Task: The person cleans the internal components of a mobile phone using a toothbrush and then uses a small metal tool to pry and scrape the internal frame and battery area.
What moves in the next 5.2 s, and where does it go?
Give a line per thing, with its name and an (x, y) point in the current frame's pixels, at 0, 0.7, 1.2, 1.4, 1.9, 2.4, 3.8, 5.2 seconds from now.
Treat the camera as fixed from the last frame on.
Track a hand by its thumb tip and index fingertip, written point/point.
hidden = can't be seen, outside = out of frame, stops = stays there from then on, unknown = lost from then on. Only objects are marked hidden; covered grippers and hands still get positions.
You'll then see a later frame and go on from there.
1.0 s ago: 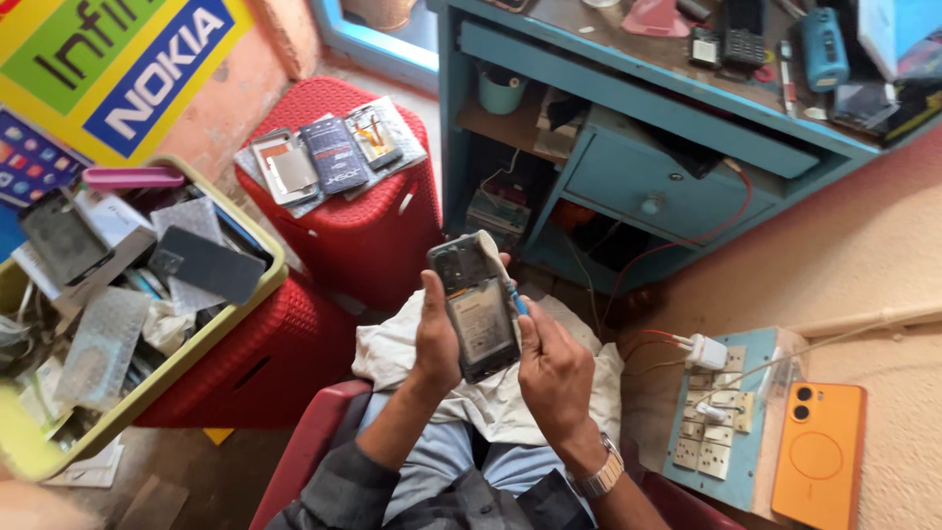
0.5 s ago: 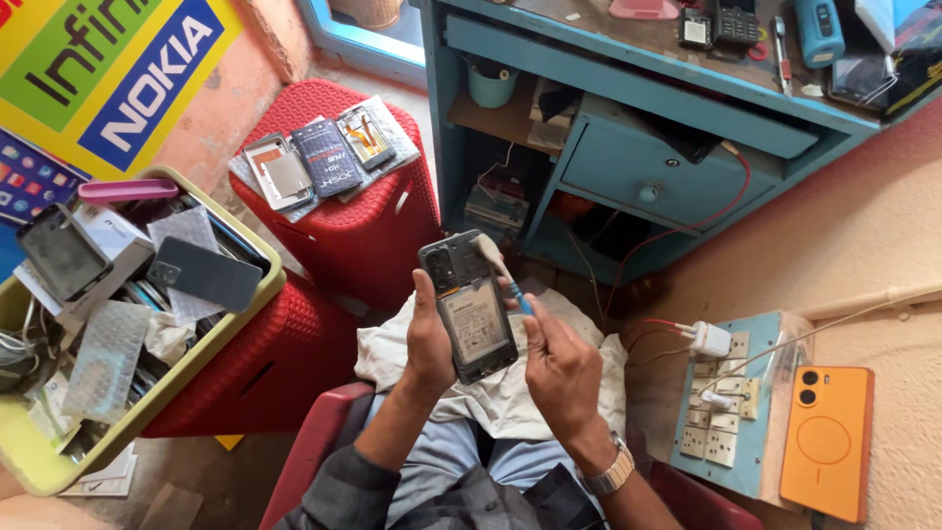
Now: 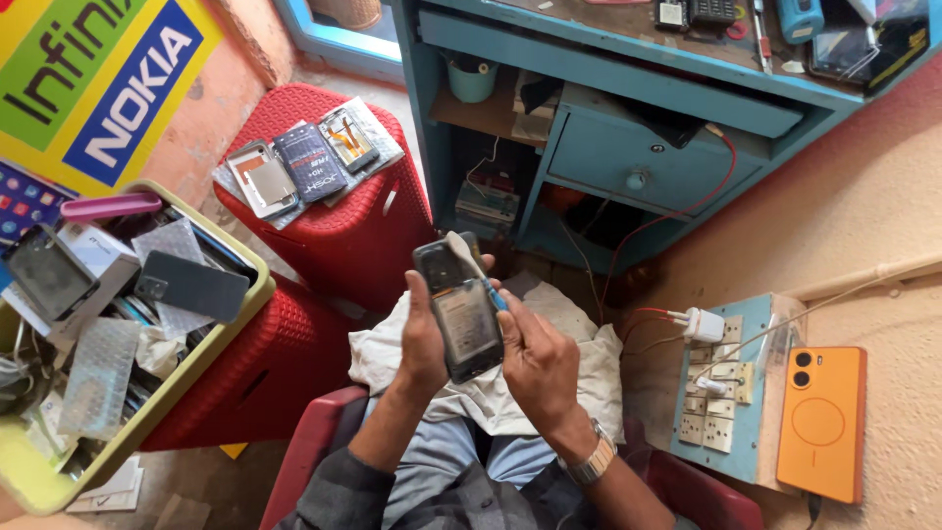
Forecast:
opened black smartphone: (459, 306) (437, 307) (451, 313) (456, 320) (471, 325) (468, 331) (450, 316) (454, 300)
blue and white toothbrush: (486, 283) (756, 59) (736, 22) (736, 22) (736, 22) (736, 30) (483, 287) (492, 291)
left hand: (403, 274)/(472, 253) (379, 263)/(446, 245) (438, 269)/(458, 269) (446, 275)/(464, 281) (460, 280)/(475, 267) (458, 287)/(478, 286) (437, 278)/(454, 273) (441, 257)/(456, 246)
right hand: (492, 325)/(490, 301) (742, 119)/(766, 87) (652, 152)/(658, 143) (542, 272)/(535, 260) (487, 350)/(487, 337) (723, 67)/(733, 75) (513, 341)/(512, 311) (509, 331)/(512, 299)

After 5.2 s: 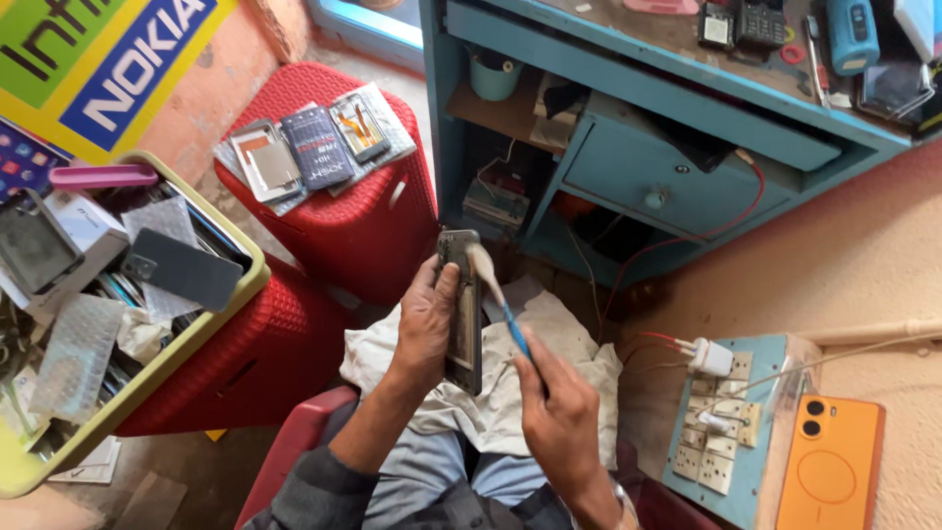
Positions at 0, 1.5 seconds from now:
opened black smartphone: (461, 311) (451, 354)
blue and white toothbrush: (506, 312) (806, 54)
left hand: (452, 264)/(468, 252) (439, 317)/(495, 331)
right hand: (518, 353)/(525, 319) (802, 109)/(811, 102)

